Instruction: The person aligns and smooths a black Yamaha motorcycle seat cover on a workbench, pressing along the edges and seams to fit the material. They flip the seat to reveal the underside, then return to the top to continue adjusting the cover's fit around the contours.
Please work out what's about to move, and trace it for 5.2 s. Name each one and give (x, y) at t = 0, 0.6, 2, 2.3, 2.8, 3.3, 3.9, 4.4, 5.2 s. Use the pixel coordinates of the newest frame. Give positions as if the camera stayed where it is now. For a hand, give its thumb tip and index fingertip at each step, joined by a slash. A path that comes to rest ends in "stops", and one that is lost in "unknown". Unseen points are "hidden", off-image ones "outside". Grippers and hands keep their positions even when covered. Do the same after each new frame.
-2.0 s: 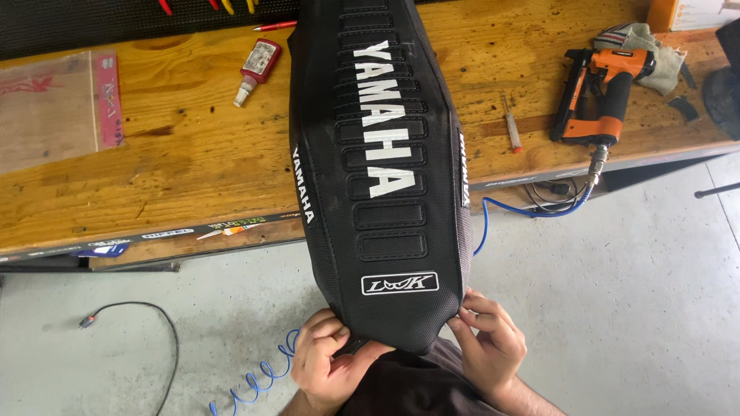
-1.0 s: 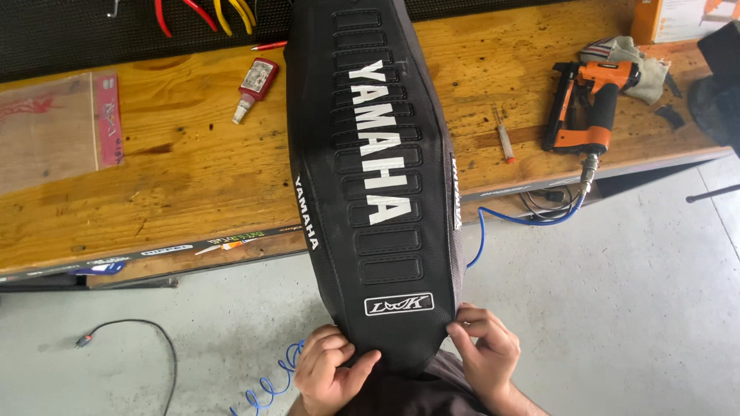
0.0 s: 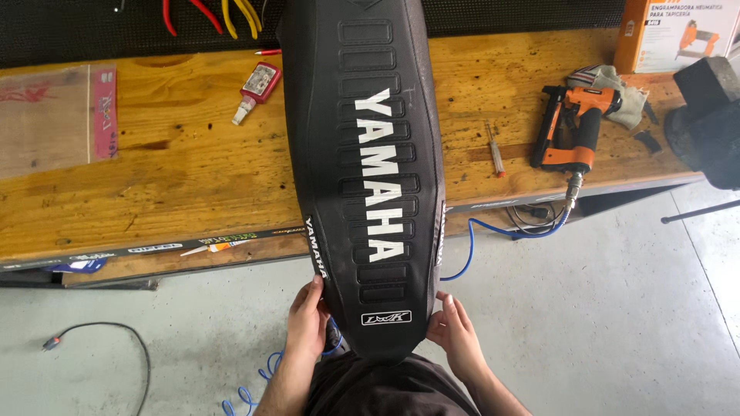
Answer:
black Yamaha motorcycle seat with cover: (375, 156) (375, 148) (376, 158) (375, 165) (369, 154) (369, 155) (371, 154) (365, 163) (366, 175)
left hand: (317, 279)/(326, 283) (312, 274)/(315, 298) (328, 212)/(303, 213) (332, 219)/(303, 210) (340, 245)/(315, 237) (338, 245)/(318, 257) (329, 247)/(323, 262) (312, 248)/(322, 249) (288, 253)/(299, 252)
right hand: (449, 298)/(434, 293) (450, 273)/(437, 279) (433, 266)/(417, 269) (431, 263)/(419, 266) (424, 247)/(414, 253) (414, 245)/(427, 252) (417, 241)/(427, 251) (433, 242)/(424, 238) (428, 254)/(414, 253)

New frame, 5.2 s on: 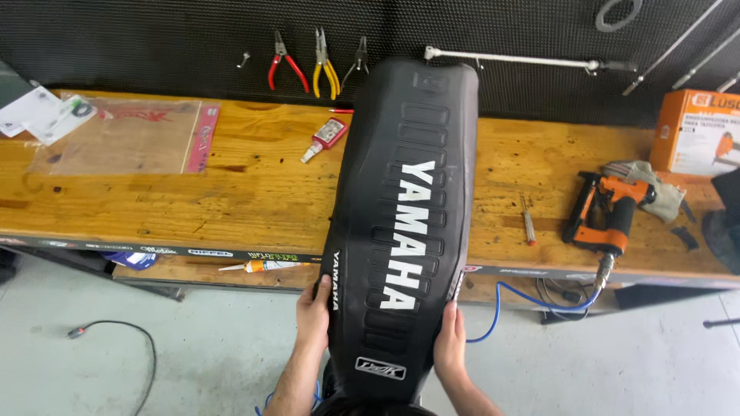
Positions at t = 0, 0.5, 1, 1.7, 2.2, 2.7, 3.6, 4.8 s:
black Yamaha motorcycle seat with cover: (407, 222) (423, 207) (423, 185) (431, 182) (432, 183) (397, 171) (376, 171) (359, 181)
left hand: (325, 278)/(334, 281) (333, 235)/(311, 263) (338, 160)/(316, 170) (351, 146)/(342, 155) (333, 142)/(320, 154) (275, 207)/(276, 235) (258, 219)/(273, 221) (274, 257)/(259, 283)
right hand: (454, 305)/(440, 303) (442, 306)/(454, 288) (398, 241)/(428, 203) (382, 230)/(403, 195) (401, 167)/(400, 133) (381, 160)/(371, 132) (289, 239)/(268, 196) (271, 234)/(253, 229)

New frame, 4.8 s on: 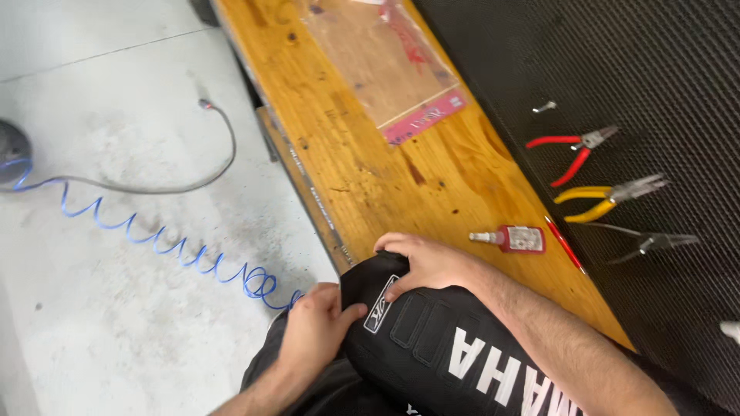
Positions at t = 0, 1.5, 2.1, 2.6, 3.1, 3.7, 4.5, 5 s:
black Yamaha motorcycle seat with cover: (515, 376) (473, 380) (447, 364) (439, 368) (442, 373) (443, 377) (453, 386) (436, 405)
left hand: (363, 310)/(328, 321) (319, 303)/(314, 327) (303, 290)/(306, 307) (313, 271)/(312, 277) (308, 275)/(298, 293) (285, 280)/(276, 296) (311, 291)/(319, 305) (294, 324)/(286, 320)
right hand: (385, 299)/(377, 261) (328, 267)/(360, 266) (307, 264)/(329, 268) (306, 262)/(332, 264) (316, 279)/(325, 263) (283, 291)/(307, 282) (281, 316)/(293, 309) (274, 304)/(298, 308)

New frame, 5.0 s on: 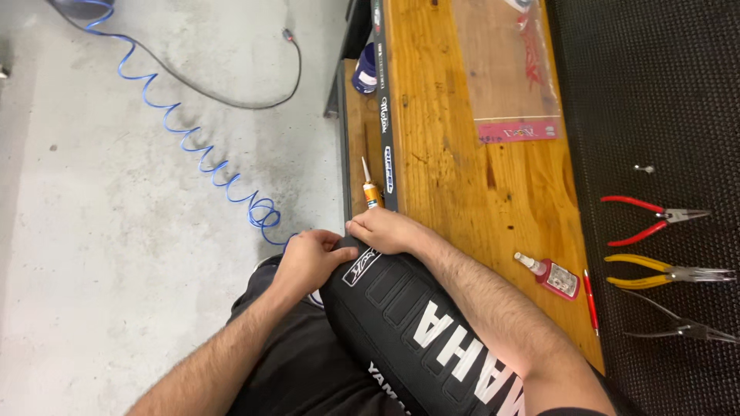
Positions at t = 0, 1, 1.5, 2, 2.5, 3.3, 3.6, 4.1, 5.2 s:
black Yamaha motorcycle seat with cover: (465, 364) (503, 404) outside outside outside outside outside outside outside
left hand: (358, 252)/(343, 248) (334, 319)/(325, 316) outside outside outside outside outside outside outside
right hand: (346, 229)/(360, 241) outside outside outside outside outside outside outside outside

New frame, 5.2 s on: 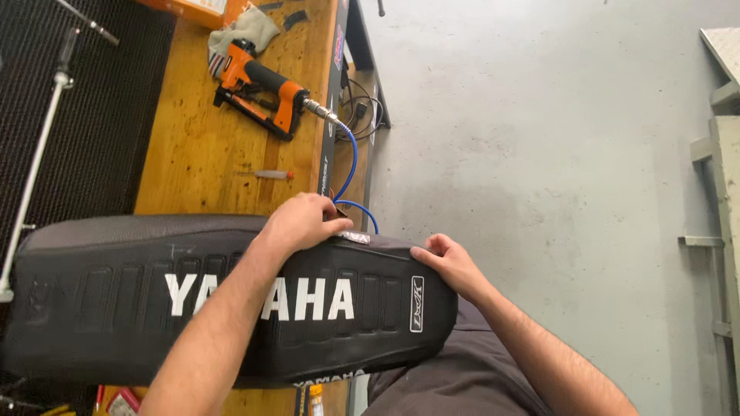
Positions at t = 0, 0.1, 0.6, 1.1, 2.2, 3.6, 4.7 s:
left hand: (352, 224)/(336, 221) (361, 229)/(340, 231) (390, 249)/(388, 235) (401, 237)/(390, 230) (385, 230)/(375, 229) (363, 226)/(352, 232) (294, 198)/(275, 220)
right hand: (412, 253)/(424, 256) (407, 255)/(413, 248) (403, 252)/(409, 250) (408, 240)/(424, 247) (401, 239)/(417, 250) (396, 242)/(413, 255) (392, 227)/(421, 241)

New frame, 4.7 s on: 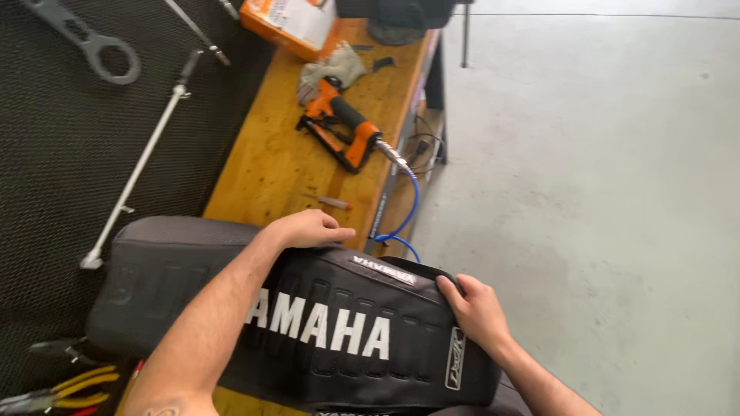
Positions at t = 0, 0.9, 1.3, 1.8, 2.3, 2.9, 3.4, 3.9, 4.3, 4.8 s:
black Yamaha motorcycle seat with cover: (289, 314) outside outside outside (172, 401) (176, 377) (175, 372) (164, 379) (171, 380) (157, 384)
left hand: (355, 233)/(332, 248) (143, 371)/outside (97, 364)/(100, 414) (244, 263)/(235, 271) (219, 231)/(219, 244) (210, 212)/(205, 230) (220, 203)/(215, 217) (219, 194)/(212, 209) (228, 195)/(230, 214) (242, 203)/(242, 218)
right hand: (441, 279)/(469, 300) (369, 256)/(383, 263) (237, 215)/(253, 206) (273, 246)/(265, 205) (236, 221)/(260, 207) (220, 205)/(242, 193) (235, 196)/(241, 186) (233, 184)/(252, 183) (238, 183)/(267, 181) (232, 179)/(234, 168)

